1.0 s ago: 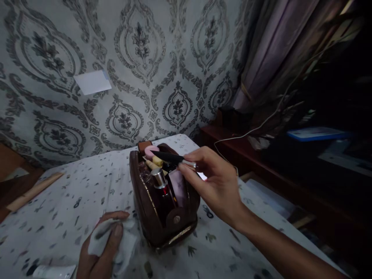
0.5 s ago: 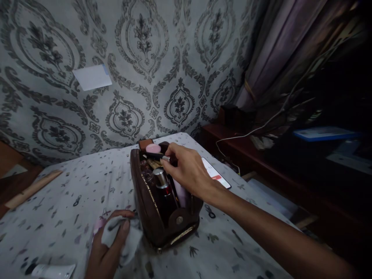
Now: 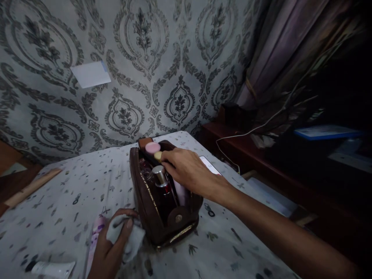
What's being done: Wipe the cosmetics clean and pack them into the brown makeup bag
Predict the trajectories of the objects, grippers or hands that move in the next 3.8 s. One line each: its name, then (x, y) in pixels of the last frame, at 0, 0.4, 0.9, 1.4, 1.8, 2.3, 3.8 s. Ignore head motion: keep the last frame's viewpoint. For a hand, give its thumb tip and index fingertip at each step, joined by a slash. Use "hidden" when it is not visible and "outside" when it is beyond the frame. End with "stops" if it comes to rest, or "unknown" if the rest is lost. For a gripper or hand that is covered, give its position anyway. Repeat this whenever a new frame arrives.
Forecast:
white wiping cloth: (126, 236) (117, 210) (124, 186) (124, 177) (126, 178) hidden (59, 269)
white tube with black cap: (51, 269) (51, 269) (51, 269) (51, 269) (51, 269) (51, 269) (92, 270)
left hand: (131, 215)/(133, 214) (127, 196)/(126, 187) (134, 179)/(130, 164) (133, 172)/(133, 159) (137, 173)/(138, 161) unknown
right hand: (166, 161)/(164, 165) (161, 159)/(154, 162) (155, 156)/(150, 161) unknown

